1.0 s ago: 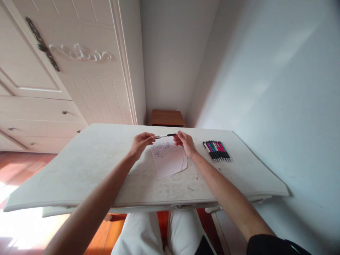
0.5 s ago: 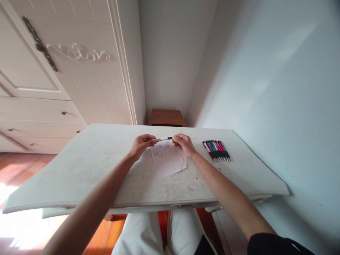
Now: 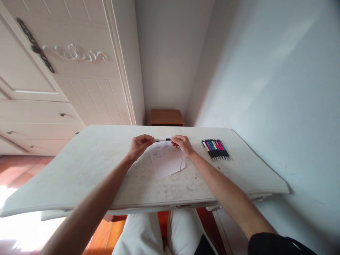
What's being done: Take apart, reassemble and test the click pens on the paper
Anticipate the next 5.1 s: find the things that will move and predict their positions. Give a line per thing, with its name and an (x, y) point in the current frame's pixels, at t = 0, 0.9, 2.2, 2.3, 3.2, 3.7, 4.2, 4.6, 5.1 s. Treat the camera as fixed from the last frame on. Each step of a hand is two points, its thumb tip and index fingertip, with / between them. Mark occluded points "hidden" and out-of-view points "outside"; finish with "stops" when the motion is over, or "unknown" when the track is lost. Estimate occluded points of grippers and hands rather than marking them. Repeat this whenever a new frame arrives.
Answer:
left hand: (156, 141)/(154, 140) (153, 138)/(151, 138) (153, 137)/(152, 139) (154, 136)/(152, 139) (156, 141)/(153, 135) (155, 140)/(153, 134) (153, 140)/(153, 136) (153, 137)/(153, 139) (151, 135)/(153, 142)
right hand: (171, 138)/(171, 144) (185, 138)/(184, 138) (172, 142)/(174, 140) (172, 141)/(174, 140) (172, 139)/(173, 141) stops

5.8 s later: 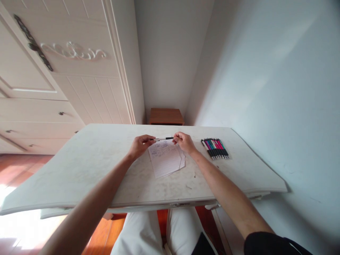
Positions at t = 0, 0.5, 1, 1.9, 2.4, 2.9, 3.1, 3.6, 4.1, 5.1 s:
white click pen with black grip: (163, 139) (162, 138) (163, 138) (165, 149) (168, 147) (171, 141) (172, 140) (174, 138) (173, 139) (171, 142)
left hand: (156, 141)/(155, 139) (155, 140)/(154, 138) (155, 140)/(154, 138) (158, 139)/(158, 145) (155, 135)/(158, 139) (156, 136)/(157, 142) (157, 137)/(157, 142) (158, 139)/(158, 144) (159, 141)/(157, 148) (159, 142)/(158, 148)
right hand: (173, 137)/(175, 140) (173, 136)/(174, 143) (174, 134)/(176, 142) (164, 149)/(160, 142) (166, 145)/(164, 131) (171, 139)/(173, 129) (171, 137)/(174, 127) (175, 133)/(179, 125) (172, 136)/(175, 125) (170, 138)/(172, 129)

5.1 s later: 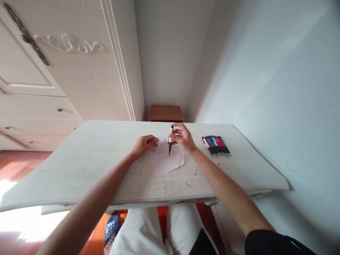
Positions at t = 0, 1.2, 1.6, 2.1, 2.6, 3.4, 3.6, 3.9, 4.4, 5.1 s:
white click pen with black grip: (171, 140) (170, 139) (166, 142) (160, 147) (160, 147) (160, 147) (160, 147) (162, 147) (165, 143) (173, 140)
left hand: (159, 139)/(157, 145) (158, 139)/(157, 145) (155, 143)/(155, 138) (154, 143)/(156, 141) stops
right hand: (170, 135)/(173, 126) (171, 135)/(172, 130) (165, 140)/(169, 136) (159, 150)/(160, 146) (158, 150)/(159, 146) (158, 150)/(160, 146) (158, 150)/(160, 146) (159, 148)/(161, 145) (163, 143)/(164, 140) (170, 138)/(172, 137)

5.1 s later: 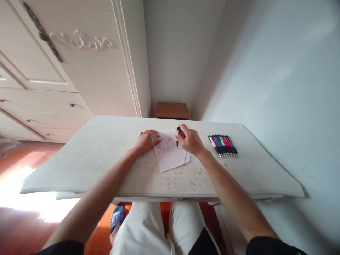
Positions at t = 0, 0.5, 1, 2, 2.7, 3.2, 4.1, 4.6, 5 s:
white click pen with black grip: (178, 137) (183, 135) (172, 138) (173, 139) (184, 135) (188, 129) (176, 150) (176, 147) (177, 147)
right hand: (176, 135)/(177, 134) (181, 132)/(181, 131) (171, 136)/(176, 134) (170, 138)/(174, 136) (182, 133)/(183, 132) (186, 125)/(191, 113) (173, 145)/(171, 136) (174, 144)/(174, 138) (174, 141)/(172, 129)

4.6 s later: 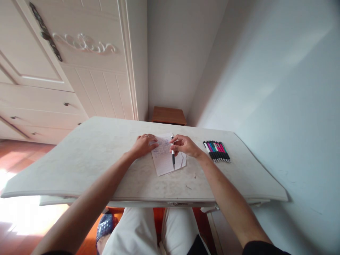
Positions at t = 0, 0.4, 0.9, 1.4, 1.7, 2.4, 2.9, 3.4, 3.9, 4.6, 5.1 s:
white click pen with black grip: (173, 152) (174, 151) (175, 152) (173, 150) (180, 144) (181, 151) (180, 150) (180, 146) (186, 142) (234, 153) (231, 153)
right hand: (171, 148)/(171, 143) (171, 146)/(170, 134) (172, 147)/(167, 135) (172, 146)/(168, 136) (183, 130)/(180, 133) (179, 136)/(179, 141) (179, 130)/(176, 140) (180, 131)/(176, 136) (184, 132)/(180, 131) (231, 145)/(231, 147) (225, 145)/(227, 148)

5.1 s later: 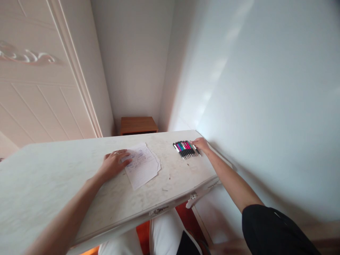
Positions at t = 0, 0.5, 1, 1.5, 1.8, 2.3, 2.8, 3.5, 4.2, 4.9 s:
right hand: (191, 143)/(193, 145) (193, 145)/(193, 146) (194, 146)/(192, 146) (191, 142)/(191, 143) (178, 143)/(188, 138) (173, 145)/(183, 138) (174, 145)/(183, 140) (174, 144)/(183, 140) (177, 147)/(187, 140) (177, 148)/(184, 140)

